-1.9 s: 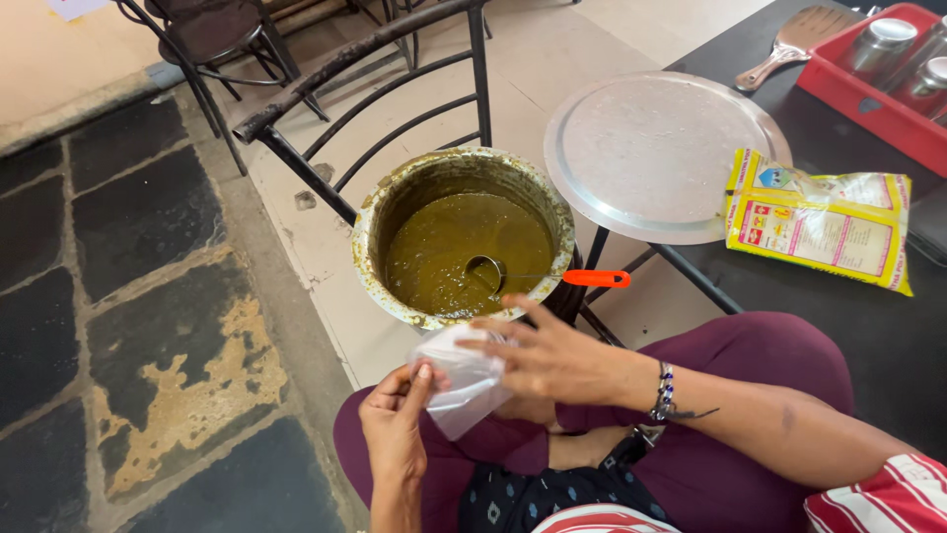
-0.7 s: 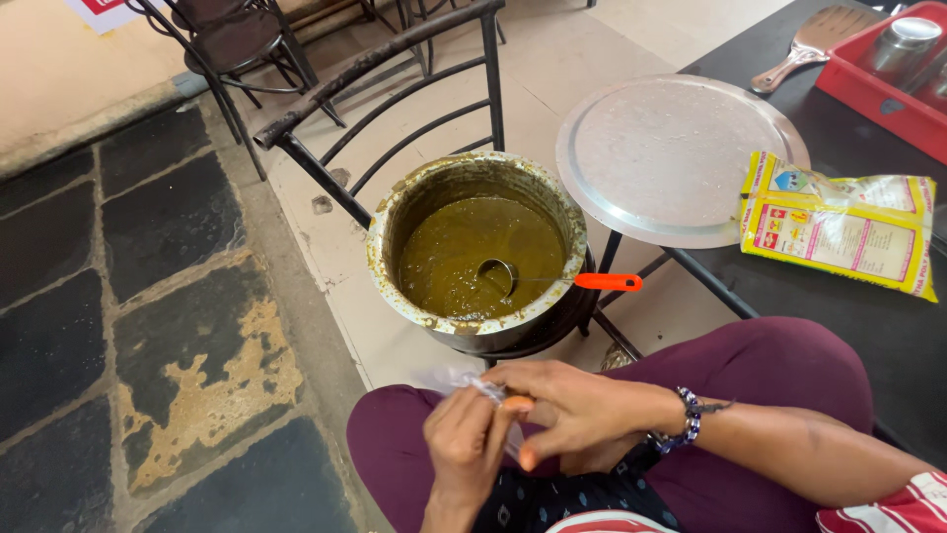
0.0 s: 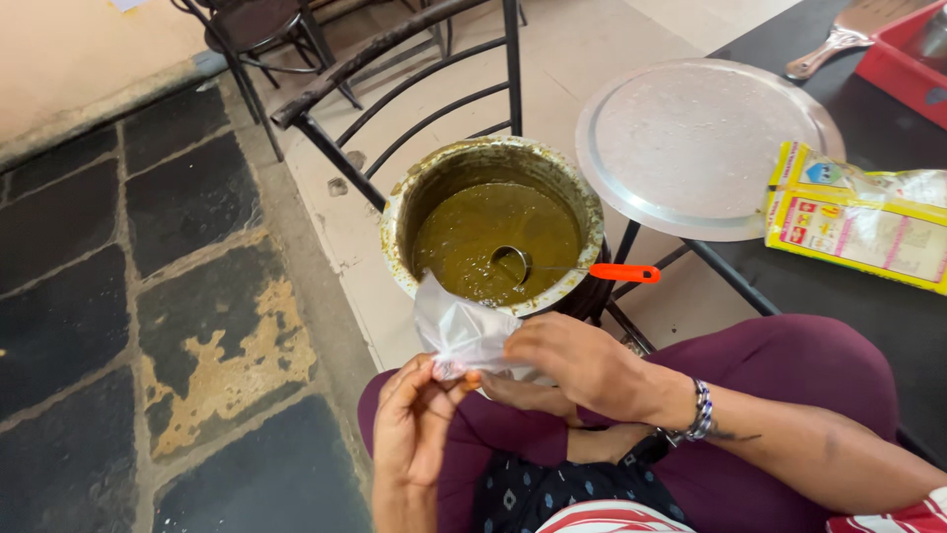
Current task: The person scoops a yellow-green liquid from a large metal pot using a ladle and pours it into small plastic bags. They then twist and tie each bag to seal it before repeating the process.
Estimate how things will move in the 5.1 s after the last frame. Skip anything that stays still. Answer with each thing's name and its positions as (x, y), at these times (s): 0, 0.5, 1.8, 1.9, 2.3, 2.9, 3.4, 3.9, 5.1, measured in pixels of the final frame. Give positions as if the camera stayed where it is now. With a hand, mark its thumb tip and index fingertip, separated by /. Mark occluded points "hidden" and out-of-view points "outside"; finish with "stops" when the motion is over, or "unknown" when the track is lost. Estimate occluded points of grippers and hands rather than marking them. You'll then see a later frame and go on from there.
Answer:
small clear plastic bag: (466, 329) (516, 325) (431, 338) (422, 317) (456, 238) (540, 197) (565, 177) (476, 250) (534, 313)
steel ladle with orange handle: (571, 269) (571, 269) (537, 295) (539, 286) (630, 225) (673, 169) (695, 150) (562, 235) (567, 261)
left hand: (425, 363)/(444, 361) (476, 361)/(474, 342) (427, 359)/(400, 312) (418, 343)/(391, 296) (457, 256)/(430, 207) (542, 185)/(521, 157) (560, 182)/(531, 141) (483, 271)/(443, 215) (524, 341)/(502, 301)
right hand: (527, 370)/(512, 348) (576, 354)/(568, 311) (573, 299)/(584, 300) (586, 283)/(596, 292) (740, 264)/(727, 275) (786, 239)/(790, 221) (802, 219)/(802, 215) (610, 244)/(617, 243) (561, 288)/(549, 296)

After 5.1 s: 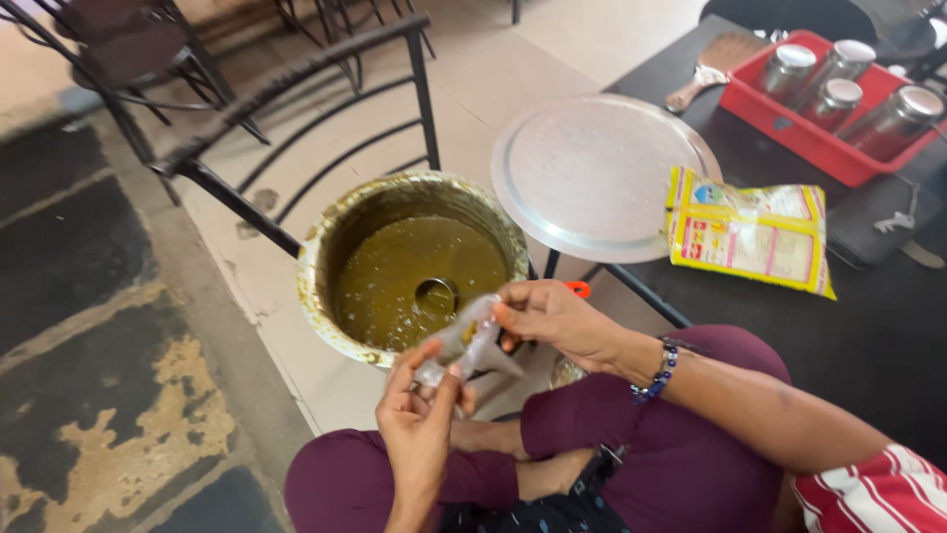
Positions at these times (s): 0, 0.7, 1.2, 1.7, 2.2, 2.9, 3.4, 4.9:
small clear plastic bag: (471, 346) (475, 368) (472, 356) (488, 232) (498, 291) (484, 288) (465, 306) (468, 273)
left hand: (463, 377)/(437, 337) (434, 358)/(423, 353) (423, 347)/(449, 323) (474, 257)/(471, 242) (396, 297)/(391, 289) (517, 382)/(507, 411) (488, 390)/(475, 391) (504, 352)/(497, 378)
right hand: (494, 319)/(483, 327) (501, 338)/(495, 324) (523, 320)/(493, 289) (561, 253)/(560, 241) (542, 284)/(522, 268) (536, 288)/(505, 271) (521, 306)/(483, 294) (504, 289)/(484, 270)

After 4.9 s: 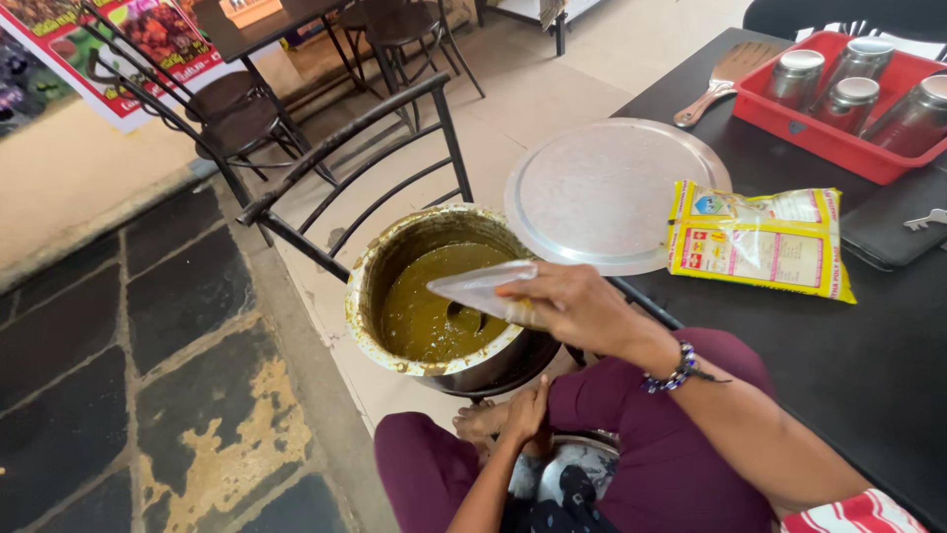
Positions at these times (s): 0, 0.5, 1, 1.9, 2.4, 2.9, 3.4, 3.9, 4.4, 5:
small clear plastic bag: (488, 292) (524, 284) (467, 327) (509, 346) (496, 382) (443, 251) (501, 405) (512, 351) (524, 379) (517, 382)
left hand: (549, 371)/(545, 398) (567, 425)/(571, 443) (429, 398)/(448, 369) (463, 342)/(468, 318) (473, 352)/(468, 362) (440, 296)/(445, 303) (484, 380)/(473, 403) (509, 354)/(522, 361) (511, 375)/(503, 371) (497, 367)/(486, 357)
right hand: (523, 306)/(503, 288) (552, 277)/(521, 269) (498, 309)/(459, 310) (531, 306)/(506, 299) (493, 350)/(508, 346) (481, 286)/(479, 298) (518, 382)/(520, 372) (537, 380)/(544, 375) (513, 359)/(511, 349) (497, 351)/(499, 341)

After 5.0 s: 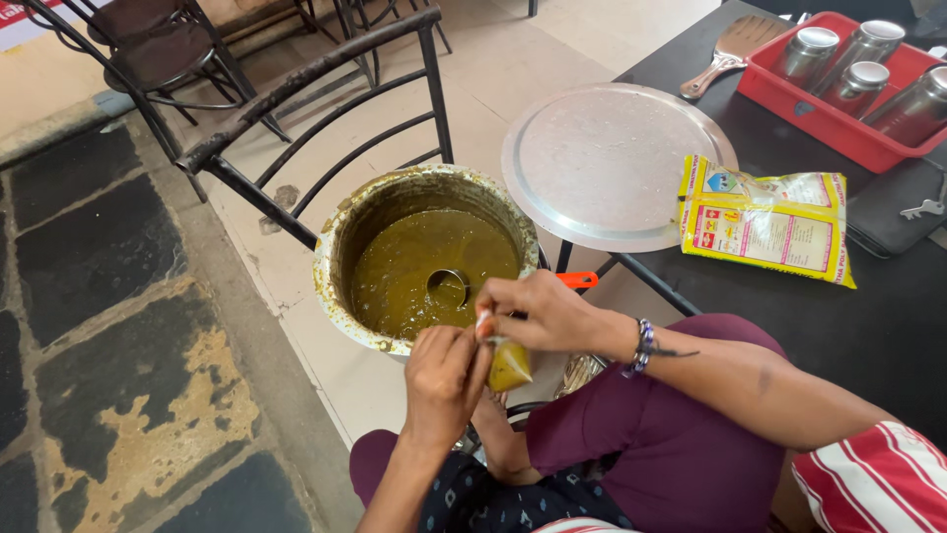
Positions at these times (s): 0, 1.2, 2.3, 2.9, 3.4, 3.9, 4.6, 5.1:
small clear plastic bag: (506, 360) (459, 298) (507, 283) (511, 331) (482, 326) (454, 313) (492, 234) hidden
left hand: (485, 345)/(475, 334) (463, 331)/(474, 324) (506, 303)/(504, 291) (485, 315)/(482, 295) (473, 322)/(475, 316) (452, 322)/(467, 316) (442, 364)/(443, 352) (421, 426)/(425, 415)
right hand: (484, 327)/(485, 317) (481, 320)/(467, 310) (509, 265)/(512, 266) (490, 288)/(491, 292) (490, 332)/(473, 309) (484, 321)/(468, 309) (515, 226)/(515, 214) outside

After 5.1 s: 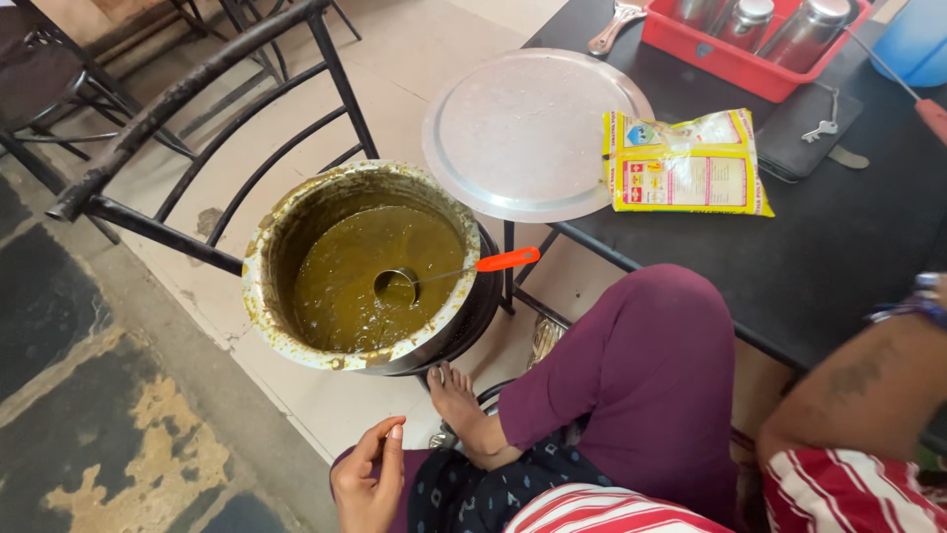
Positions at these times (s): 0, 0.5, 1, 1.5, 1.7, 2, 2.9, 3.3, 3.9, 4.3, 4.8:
yellow printed packet of bags: (684, 164) (684, 164) (684, 164) (684, 164) (690, 161) (711, 166) (708, 184) (693, 190) stops
small clear plastic bag: hidden hidden hidden hidden hidden hidden hidden (706, 94) (448, 303) (305, 357) (116, 455)
left hand: (399, 430)/(401, 418) (431, 426)/(437, 418) (274, 405)/(327, 343) (243, 235)/(311, 238) (257, 238)/(322, 243) (351, 241)/(404, 219) (418, 367)/(462, 356) (440, 363)/(471, 351) (396, 346)/(398, 340) (221, 407)/(251, 374) (148, 485)/(150, 452)
right hand: (866, 108)/(870, 70) (671, 166)/(658, 147) (807, 24)/(789, 16) (662, 103)/(667, 119) (661, 143)/(679, 143) (684, 136)/(688, 134) (692, 172)/(689, 171) (748, 101)/(736, 87) (534, 200)/(510, 184) (738, 63)/(619, 63) (467, 301)/(401, 326)

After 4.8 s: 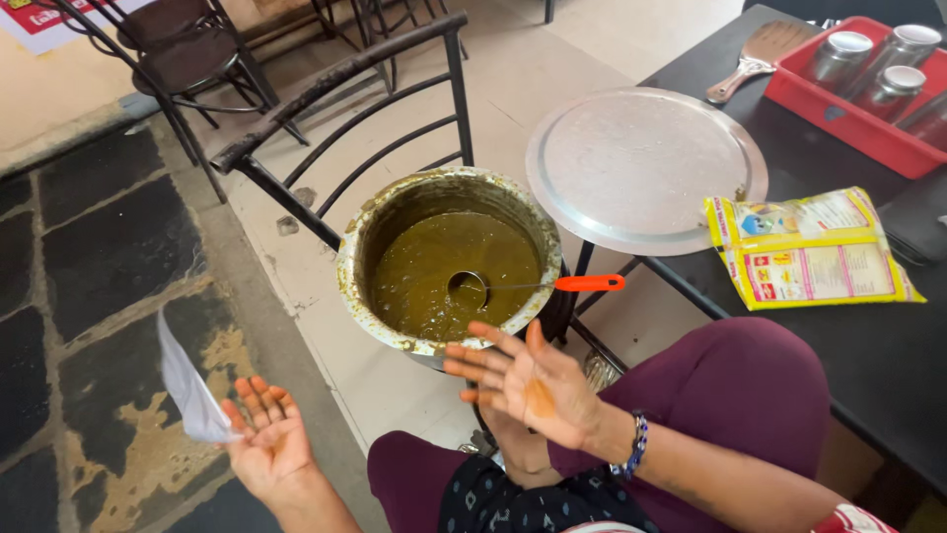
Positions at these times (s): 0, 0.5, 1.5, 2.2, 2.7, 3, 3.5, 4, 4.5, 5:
steel ladle with orange handle: (534, 286) (534, 286) (534, 286) (534, 286) (534, 286) (534, 286) (534, 286) (540, 280) (522, 301) (612, 223)
small clear plastic bag: (192, 385) (199, 287) (392, 317) (431, 380) (398, 315) (438, 303) (482, 286) (413, 276) (368, 239) (454, 250)
left hand: (211, 419)/(218, 390) (151, 365)/(185, 306) (320, 323)/(321, 365) (420, 386)/(398, 412) (354, 369)/(368, 356) (383, 329)/(391, 334) (463, 334)/(473, 285) (377, 314)/(373, 269) (354, 269)/(323, 233) (448, 262)/(425, 214)
right hand: (538, 316)/(467, 326) outside/(804, 38) (462, 360)/(451, 332) (470, 375)/(473, 358) (469, 356)/(444, 343) (504, 319)/(488, 282) (513, 282)/(500, 268) (570, 289)/(595, 281) (574, 298)/(578, 292) (699, 255)/(697, 245)

